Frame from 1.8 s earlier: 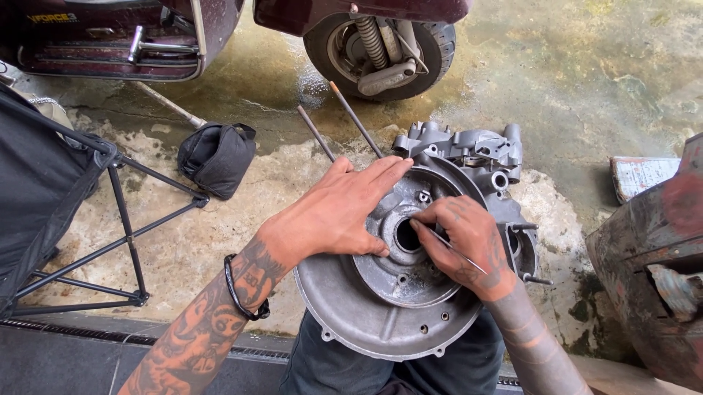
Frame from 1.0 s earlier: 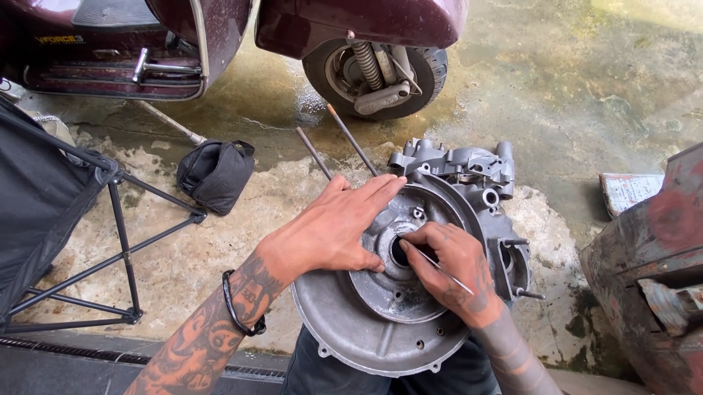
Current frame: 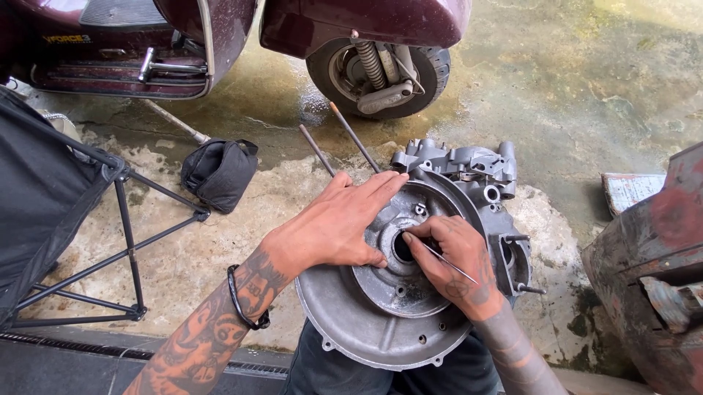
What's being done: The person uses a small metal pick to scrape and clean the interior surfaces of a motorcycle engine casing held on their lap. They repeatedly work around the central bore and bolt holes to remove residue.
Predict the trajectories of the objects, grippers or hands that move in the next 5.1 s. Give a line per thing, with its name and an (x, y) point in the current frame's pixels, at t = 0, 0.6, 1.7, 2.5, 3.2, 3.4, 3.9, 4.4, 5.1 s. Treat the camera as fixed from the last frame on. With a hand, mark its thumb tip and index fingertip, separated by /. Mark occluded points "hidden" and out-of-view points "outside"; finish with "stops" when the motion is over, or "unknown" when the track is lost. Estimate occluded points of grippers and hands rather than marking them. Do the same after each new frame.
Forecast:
thin metal pick: (442, 258) (443, 252) (438, 263) (438, 261) (437, 263) (440, 261) (443, 261) (442, 261) (456, 267)
right hand: (406, 233)/(410, 234) (413, 227)/(418, 230) (405, 238)/(408, 239) (405, 238)/(411, 238) (403, 239)/(408, 243) (407, 236)/(413, 236) (409, 233)/(415, 235) (409, 235)/(415, 233) (420, 237)/(422, 238)

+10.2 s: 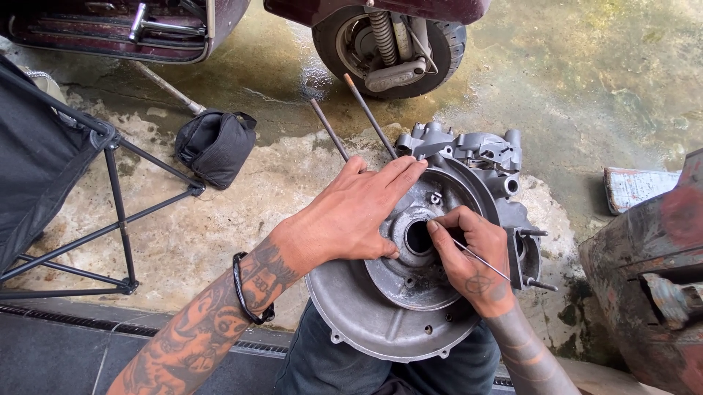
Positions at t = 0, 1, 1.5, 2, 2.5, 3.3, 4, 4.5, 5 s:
thin metal pick: (470, 252) (469, 254) (466, 256) (460, 258) stops
right hand: (432, 221)/(434, 225) (430, 223)/(434, 227) (428, 226)/(433, 228) (422, 229)/(428, 231) (419, 232)/(424, 233) (421, 233)/(425, 233) (416, 238)/(422, 238) (420, 234)/(425, 234) (422, 232)/(427, 234)

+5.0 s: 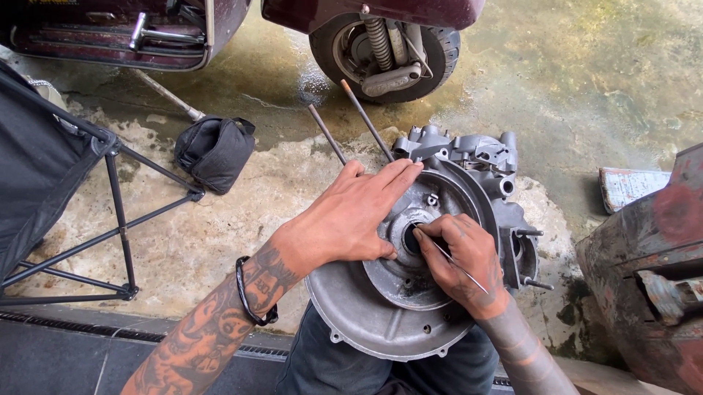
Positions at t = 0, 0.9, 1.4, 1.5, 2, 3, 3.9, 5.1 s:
left hand: (389, 259)/(420, 169) (390, 259)/(418, 169) (388, 261)/(419, 170) (389, 260)/(420, 170) (389, 259)/(419, 169) (385, 261)/(414, 165) (377, 255)/(362, 184) (376, 254)/(374, 188)
right hand: (418, 232)/(423, 233) (422, 227)/(427, 228) (416, 233)/(422, 236) (418, 232)/(423, 236) (425, 226)/(429, 227) (417, 231)/(421, 231) (419, 230)/(427, 234) (430, 221)/(438, 229)

